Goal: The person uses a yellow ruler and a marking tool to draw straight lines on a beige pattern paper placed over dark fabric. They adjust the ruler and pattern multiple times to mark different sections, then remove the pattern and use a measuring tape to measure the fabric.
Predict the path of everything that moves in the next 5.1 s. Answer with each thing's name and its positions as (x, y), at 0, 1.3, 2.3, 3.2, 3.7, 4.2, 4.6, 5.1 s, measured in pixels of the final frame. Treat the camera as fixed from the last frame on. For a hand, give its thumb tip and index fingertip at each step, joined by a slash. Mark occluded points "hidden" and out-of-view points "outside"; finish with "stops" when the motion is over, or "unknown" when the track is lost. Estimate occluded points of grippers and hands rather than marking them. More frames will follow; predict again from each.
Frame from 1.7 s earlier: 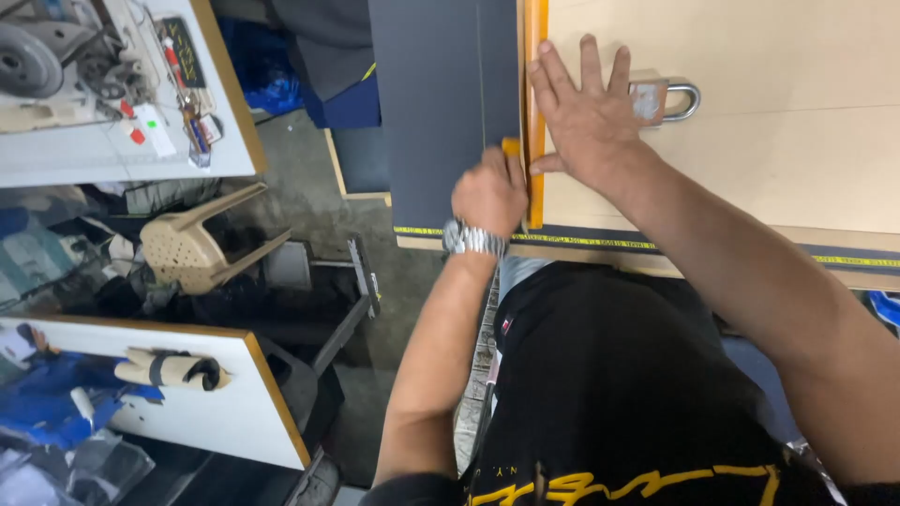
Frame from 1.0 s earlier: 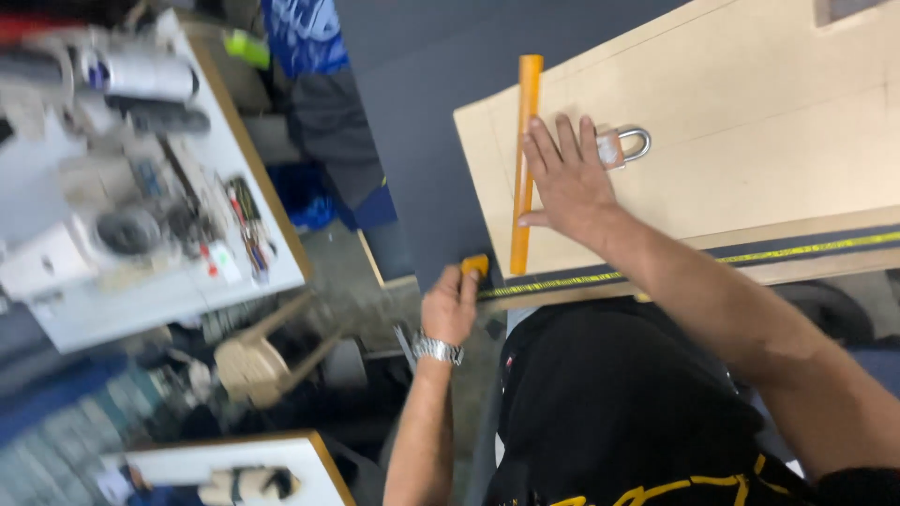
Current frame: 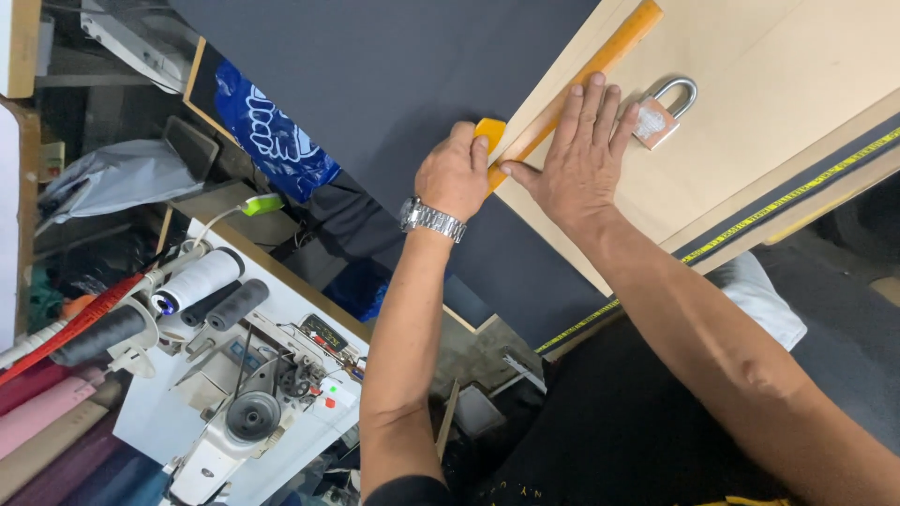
yellow ruler: (570, 100) (560, 108) (574, 91) (608, 60) (620, 36) (612, 34) stops
yellow tailor's chalk: (489, 134) (481, 150) (526, 186) (557, 158) (562, 144) (515, 87) (524, 89) (526, 90)
small padlock: (662, 114) (662, 114) (658, 84) (646, 118) stops
left hand: (480, 141)/(472, 149) (478, 156)/(470, 161) (519, 193)/(512, 181) (544, 171)/(547, 155) (549, 157)/(550, 146) (506, 91)/(500, 95) (518, 89)/(515, 98) (533, 95)/(520, 100)
right hand: (498, 162)/(581, 85) (501, 166)/(577, 84) (627, 106)/(640, 72) outside (661, 78)/(700, 7) (563, 96)/outside (559, 94)/outside (561, 96)/outside

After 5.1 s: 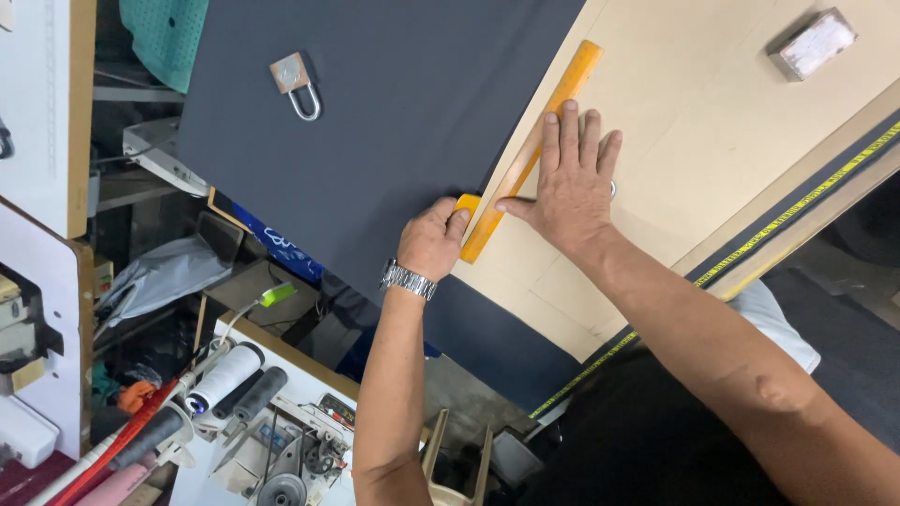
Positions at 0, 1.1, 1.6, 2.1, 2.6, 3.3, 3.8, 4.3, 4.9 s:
yellow ruler: (529, 152) (534, 154) (568, 109) (604, 38) (601, 39) (600, 37) (606, 37) outside outside
yellow tailor's chalk: (467, 205) (465, 227) (465, 175) (527, 96) (520, 117) outside (503, 155) (634, 88) outside
left hand: (471, 212)/(466, 211) (451, 238)/(452, 250) (457, 182)/(460, 185) (520, 94)/(524, 106) (523, 120)/(510, 123) outside (497, 163)/(486, 170) (637, 93)/(618, 89) (702, 8)/(691, 3)
right hand: (497, 207)/(552, 119) (496, 206)/(553, 115) (530, 154)/(606, 55) (559, 104)/outside (563, 105)/outside (562, 104)/outside (570, 108)/outside (656, 25)/outside outside

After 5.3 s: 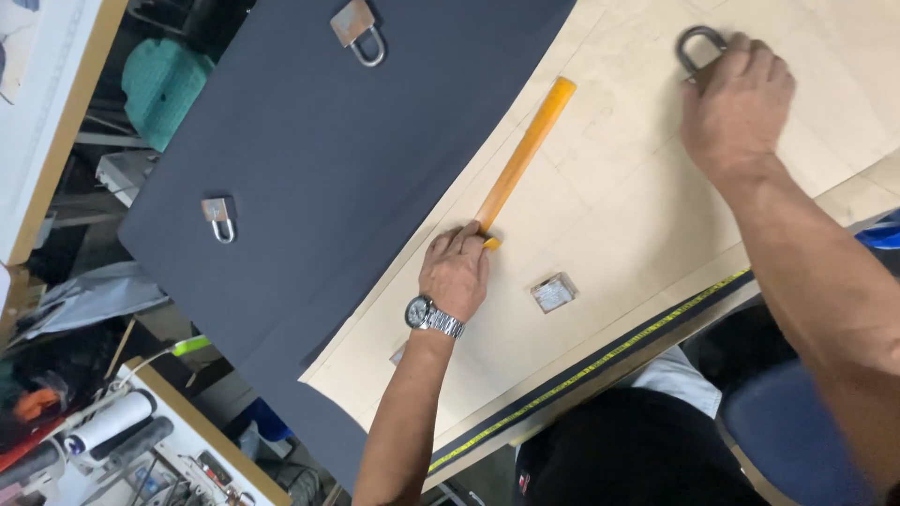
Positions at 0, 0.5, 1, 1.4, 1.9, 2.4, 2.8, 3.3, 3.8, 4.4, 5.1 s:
yellow ruler: (523, 156) (509, 163) (496, 163) (497, 161) (502, 155) (506, 156) (517, 142) (544, 106) (547, 104) (602, 33) (600, 35)
yellow tailor's chalk: (491, 243) (406, 216) (422, 214) (423, 216) (434, 208) (483, 141) (483, 141) (485, 140) (537, 74) (530, 79) (572, 30)
left hand: (483, 252)/(480, 249) (396, 220)/(398, 219) (416, 218)/(422, 218) (415, 219)/(419, 221) (430, 213)/(427, 211) (481, 147)/(476, 146) (479, 147)/(475, 144) (483, 146)/(478, 145) (534, 81)/(527, 85) (529, 87)/(522, 89) (572, 37)/(558, 45)
right hand: (687, 87)/(740, 38) (471, 210)/(528, 140) (457, 208)/(520, 143) (457, 207)/(518, 141) (462, 207)/(518, 145) (466, 211)/(519, 146) (476, 193)/(534, 126) (500, 161)/(559, 91) (505, 163)/(564, 84) (548, 106)/(617, 19) (555, 107)/(615, 15)

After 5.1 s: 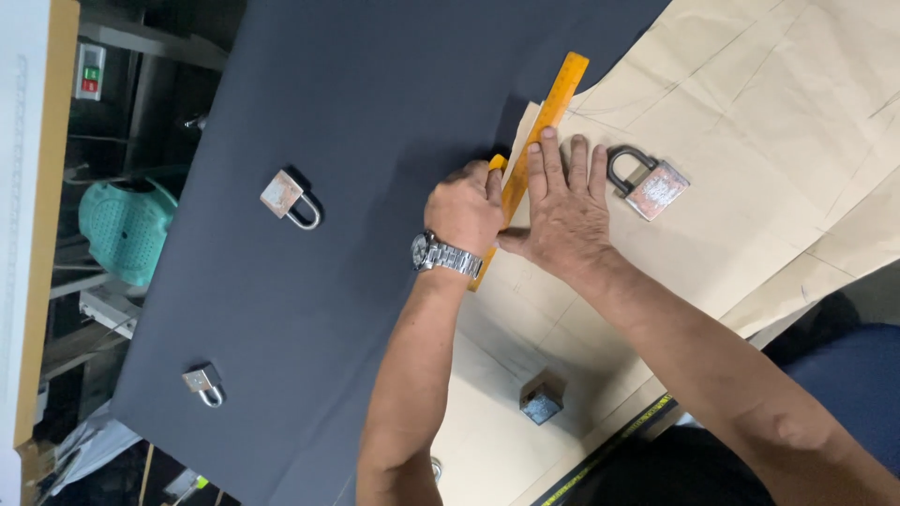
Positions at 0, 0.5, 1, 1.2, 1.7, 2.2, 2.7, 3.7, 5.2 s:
yellow ruler: (525, 171) (525, 167) (524, 175) (536, 165) (583, 158) (567, 197) (656, 88) (651, 43) (663, 35)
yellow tailor's chalk: (496, 164) (502, 150) (506, 100) (521, 270) (506, 301) (547, 313) (597, 216) (584, 172) outside
left hand: (498, 174)/(487, 177) (505, 161)/(491, 169) (500, 111)/(490, 119) (516, 279)/(510, 270) (506, 315)/(495, 302) (548, 322)/(540, 309) (592, 224)/(585, 211) (580, 185)/(575, 177) outside
right hand: (498, 242)/(535, 148) (497, 242)/(536, 147) (494, 247)/(534, 151) (500, 247)/(536, 152) (606, 155)/(633, 85) (562, 197)/(588, 142) (692, 77)/(717, 5) (649, 60)/outside (669, 74)/outside

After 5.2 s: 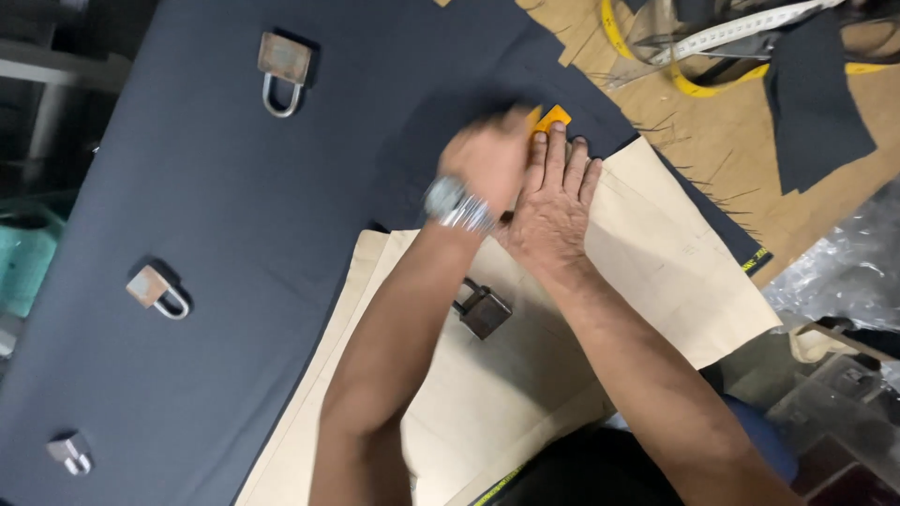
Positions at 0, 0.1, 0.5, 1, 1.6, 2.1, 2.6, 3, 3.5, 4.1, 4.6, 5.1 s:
yellow ruler: (492, 190) (495, 186) (481, 200) (480, 221) (487, 200) (348, 277) (398, 250) (403, 239) (404, 234) (400, 230) (409, 226) (422, 229)
yellow tailor's chalk: (533, 118) (559, 92) (491, 229) (411, 391) (542, 273) (536, 263) (507, 219) (406, 211) (392, 222) (397, 231) (401, 238) (408, 237)
left hand: (522, 131)/(521, 129) (547, 125)/(547, 103) (365, 282)/(370, 290) (411, 408)/(405, 394) (429, 300)/(404, 276) (452, 313)/(446, 315) (471, 271)/(400, 259) (479, 262)/(403, 251) (482, 265)/(406, 249) (481, 261)/(407, 245) (490, 247)/(413, 242) (499, 247)/(426, 248)
right hand: (501, 218)/(540, 135) (489, 206)/(546, 134) (467, 216)/(544, 136) (478, 255)/(516, 198) (536, 284)/(535, 275) (536, 271)/(528, 265) (505, 231)/(508, 225) (405, 221)/(416, 210) (389, 228)/(403, 220) (395, 238)/(409, 224) (400, 239)/(419, 230) (408, 246)/(419, 229)

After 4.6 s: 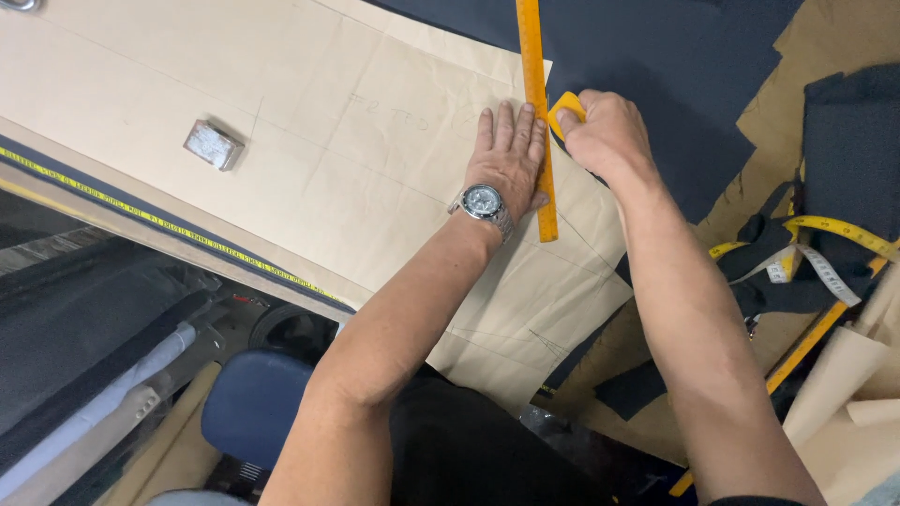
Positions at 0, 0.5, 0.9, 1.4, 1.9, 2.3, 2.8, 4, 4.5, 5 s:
yellow ruler: (537, 110) (539, 125) (539, 131) (542, 140) (543, 148) (548, 149) (558, 148) (477, 292) (496, 328) (510, 340)
yellow tailor's chalk: (565, 112) (566, 119) (567, 128) (572, 133) (573, 134) (667, 132) (595, 309) (509, 370) (516, 439) (496, 414)
beige pattern paper: (323, 155) (323, 155) (323, 155) (323, 155) (323, 155) (323, 155) (323, 155) (379, 134) (378, 152) (359, 146)
left hand: (550, 200)/(544, 122) (558, 209)/(544, 138) (571, 213)/(548, 144) (588, 214)/(550, 148) (600, 212)/(554, 153) (583, 194)/(557, 149) (522, 120)/(531, 109) (433, 282)/(486, 291) (453, 329)/(506, 325) (464, 343)/(517, 338)
right hand: (564, 112)/(576, 132) (563, 123)/(569, 130) (566, 130)/(574, 136) (569, 136)/(583, 138) (571, 140)/(587, 145) (670, 136)/(694, 152) (589, 313)/(588, 308) (502, 376)/(498, 377) (521, 445)/(518, 432) (506, 414)/(507, 402)

